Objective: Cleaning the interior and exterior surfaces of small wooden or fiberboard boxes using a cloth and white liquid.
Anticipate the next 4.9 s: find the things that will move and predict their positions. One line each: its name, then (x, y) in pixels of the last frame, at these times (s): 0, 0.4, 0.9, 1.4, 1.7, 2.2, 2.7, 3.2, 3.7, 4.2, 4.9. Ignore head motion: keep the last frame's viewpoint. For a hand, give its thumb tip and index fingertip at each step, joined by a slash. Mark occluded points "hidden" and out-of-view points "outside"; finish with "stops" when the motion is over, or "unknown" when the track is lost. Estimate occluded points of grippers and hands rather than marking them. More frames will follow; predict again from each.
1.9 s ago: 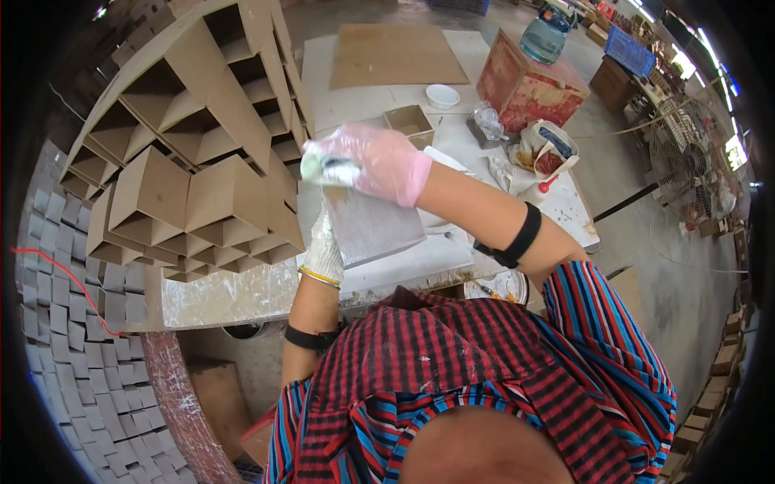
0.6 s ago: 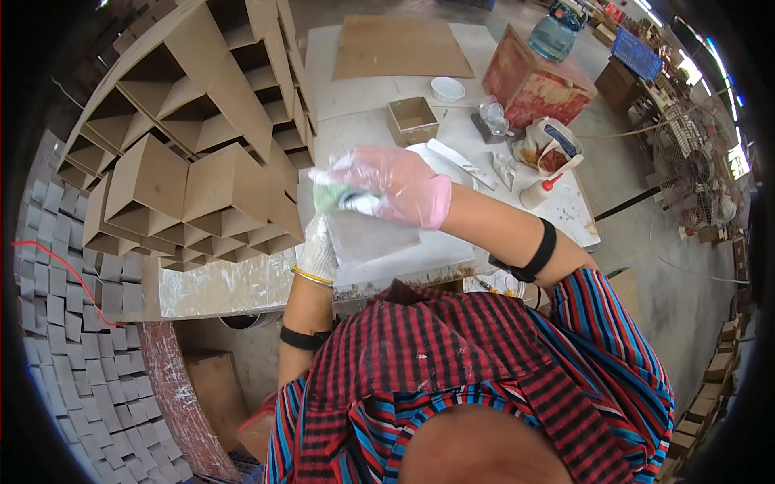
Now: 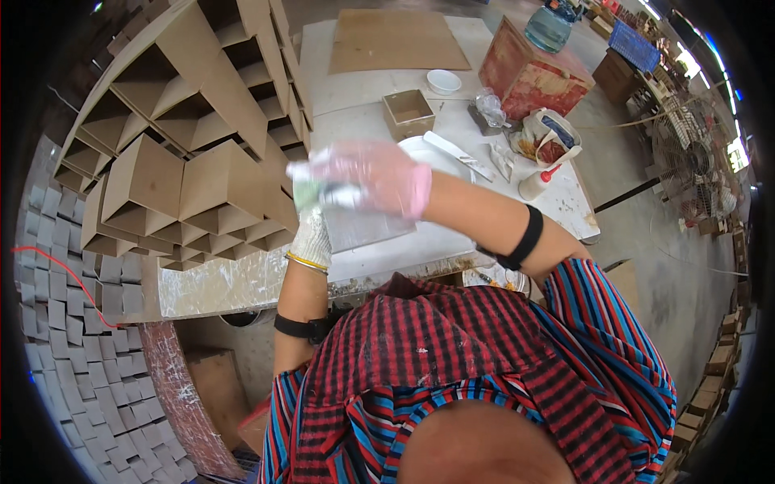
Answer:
light green cloth: (310, 194) (341, 189) (367, 256) (374, 242) (334, 190) (364, 124) (377, 115) (361, 119) (351, 114) (381, 137) (382, 210)
small fiberboard box: (363, 220) (357, 216) (336, 200) (333, 198) (357, 216) (356, 192) (354, 197) (360, 195) (368, 205) (367, 198) (342, 194)
left hand: (317, 175)/(340, 170) (319, 181)/(347, 173) (294, 180)/(325, 172) (296, 178)/(334, 166) (311, 174)/(344, 170) (318, 192)/(339, 172) (322, 183)/(342, 167) (317, 179)/(340, 163) (332, 192)/(353, 181) (333, 189)/(350, 177) (344, 179)/(359, 171)
right hand: (331, 208)/(292, 179) (364, 194)/(325, 171) (387, 245)/(342, 230) (402, 240)/(357, 218) (365, 193)/(332, 168) (368, 110)/(353, 109) (389, 138)/(376, 100) (385, 137)/(359, 104) (365, 138)/(342, 98) (378, 128)/(376, 119) (398, 210)/(370, 187)

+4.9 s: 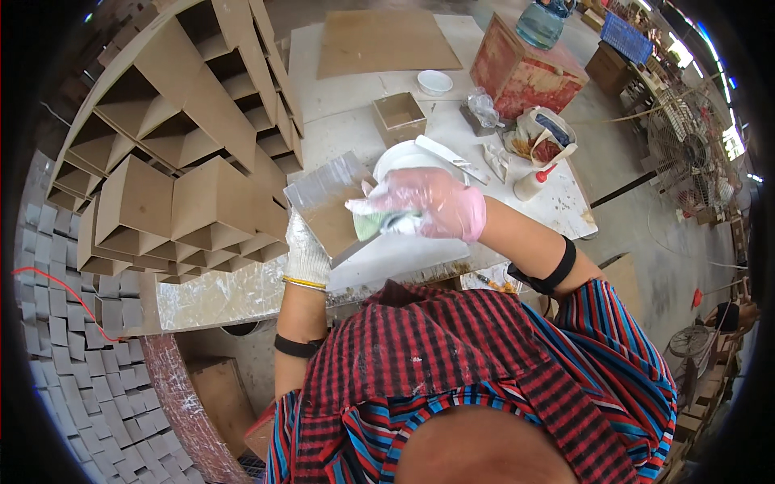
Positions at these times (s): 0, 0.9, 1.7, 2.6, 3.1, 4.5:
light green cloth: (373, 224) (335, 188) (345, 273) (344, 221) (329, 152) (379, 194)
small fiberboard box: (333, 206) (349, 218) (340, 198) (320, 191) (353, 206) (321, 198)
left hand: (333, 191)/(349, 181) (318, 192)/(330, 183) (309, 185)/(335, 178) (307, 175)/(328, 163) (312, 175)/(334, 170) (283, 184)/(309, 170)
right hand: (389, 222)/(360, 200) (364, 206)/(326, 183) (366, 252)/(320, 249) (364, 218)/(336, 194) (343, 185)/(316, 153) (400, 214)/(371, 187)

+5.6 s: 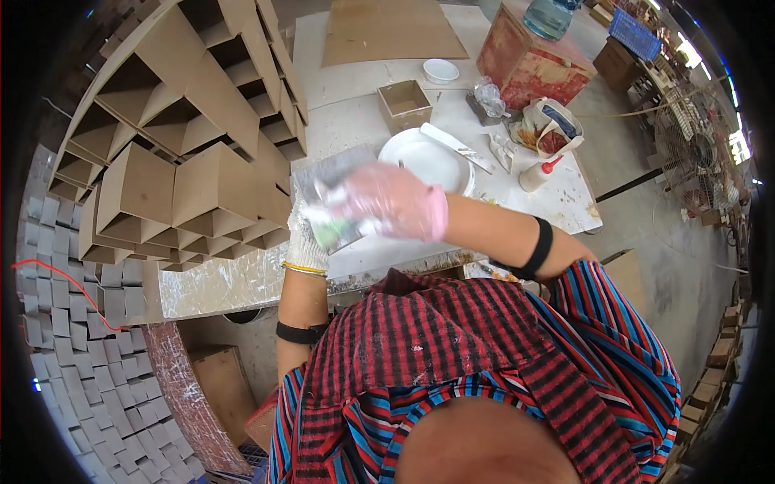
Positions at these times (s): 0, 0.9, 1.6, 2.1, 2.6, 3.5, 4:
light green cloth: (332, 231) (367, 258) (370, 223) (334, 173) (381, 164) (351, 173) (263, 183)
small fiberboard box: (329, 188) (334, 192) (329, 191) (379, 214) (335, 215) (318, 234) (335, 238)
left hand: (312, 178)/(331, 170) (287, 168)/(321, 162) (295, 172)/(335, 161) (333, 194)/(353, 191) (302, 225)/(316, 205) (276, 233)/(301, 215) (292, 230)/(311, 218)
right hand: (350, 222)/(311, 214) (391, 240)/(346, 225) (394, 217)/(355, 198) (360, 184)/(330, 160) (387, 142)/(374, 144) (349, 174)/(333, 154) (288, 210)/(248, 196)

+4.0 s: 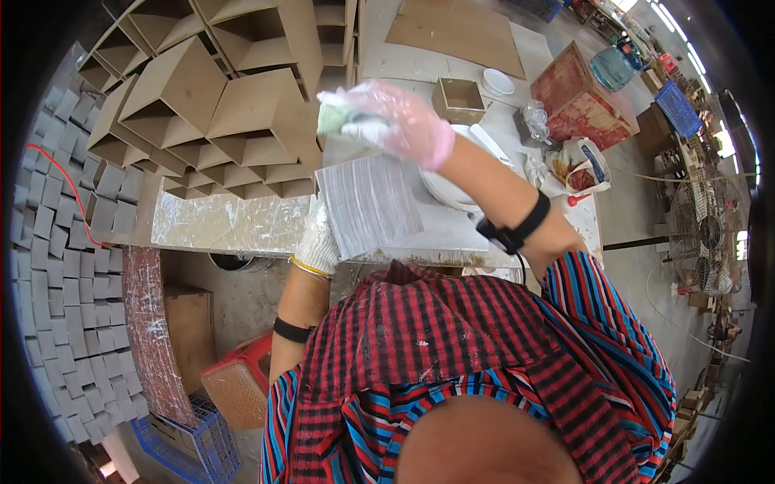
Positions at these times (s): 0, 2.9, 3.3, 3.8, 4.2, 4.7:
light green cloth: (335, 119) (218, 241) (191, 250) (123, 238) (199, 251) (193, 236)
small fiberboard box: (369, 203) (215, 296) (179, 300) (170, 303) (133, 272) (99, 156)
left hand: (330, 181)/(350, 176) (206, 330)/(202, 306) (179, 333)/(170, 312) (157, 328)/(155, 310) (106, 292)/(112, 272) (80, 150)/(88, 143)
right hand: (348, 154)/(319, 124) (208, 216)/(196, 215) (180, 239)/(185, 222) (129, 240)/(118, 233) (193, 245)/(191, 238) (192, 234)/(191, 228)

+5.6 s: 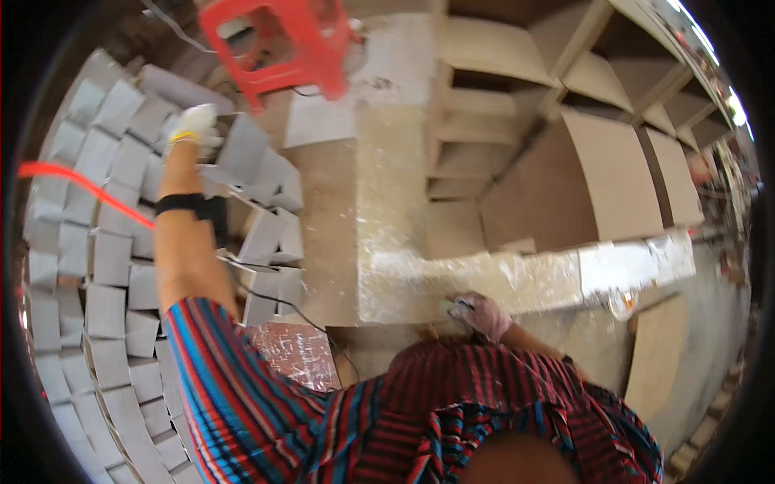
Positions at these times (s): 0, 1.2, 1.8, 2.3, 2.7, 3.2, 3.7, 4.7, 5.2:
light green cloth: (458, 311) (568, 319) (590, 298) (629, 279) (645, 269) (638, 258) (614, 222) (618, 214) (618, 214)
small fiberboard box: (454, 230) (437, 290) (551, 314) (625, 286) (623, 253) (621, 249) (618, 271) (612, 265) (603, 263)
small beige rag: (604, 214) (604, 214) (604, 214) (604, 214) (604, 214) (604, 214) (604, 214) (647, 236) (630, 243)
left hand: (217, 129)/(213, 119) (403, 297)/(402, 282) (520, 307)/(521, 306) (617, 274)/(613, 273) (616, 247)/(608, 242) (611, 251)/(604, 245) (602, 280)/(598, 276) (593, 267)/(593, 263) (595, 265)/(587, 248)
right hand: (453, 311)/(451, 296) (574, 312)/(565, 305) (609, 282)/(586, 280) (650, 267)/(631, 260) (657, 261)/(644, 258) (647, 252)/(636, 246) (623, 235)/(625, 213) (646, 248)/(644, 233) (622, 254)/(623, 241)

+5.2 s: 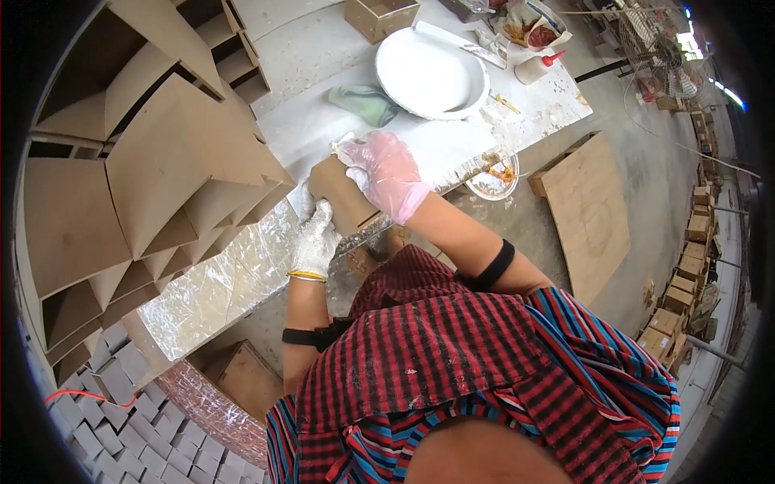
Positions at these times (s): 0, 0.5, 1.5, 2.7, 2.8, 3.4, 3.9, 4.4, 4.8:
small fiberboard box: (343, 194) (349, 197) (358, 184) (356, 186) (358, 188) (354, 190) (351, 181) (357, 184) (357, 186)
small beige rag: (349, 151) (342, 169) (384, 164) (367, 200) (375, 213) (337, 181) (326, 205) (367, 224) (363, 176)
right hand: (358, 170)/(347, 151) (357, 175)/(342, 160) (384, 165)/(385, 159) (373, 195)/(355, 191) (377, 202)/(359, 199) (350, 191)/(333, 186) (339, 211)/(325, 208) (385, 213)/(360, 217) (386, 169)/(365, 175)

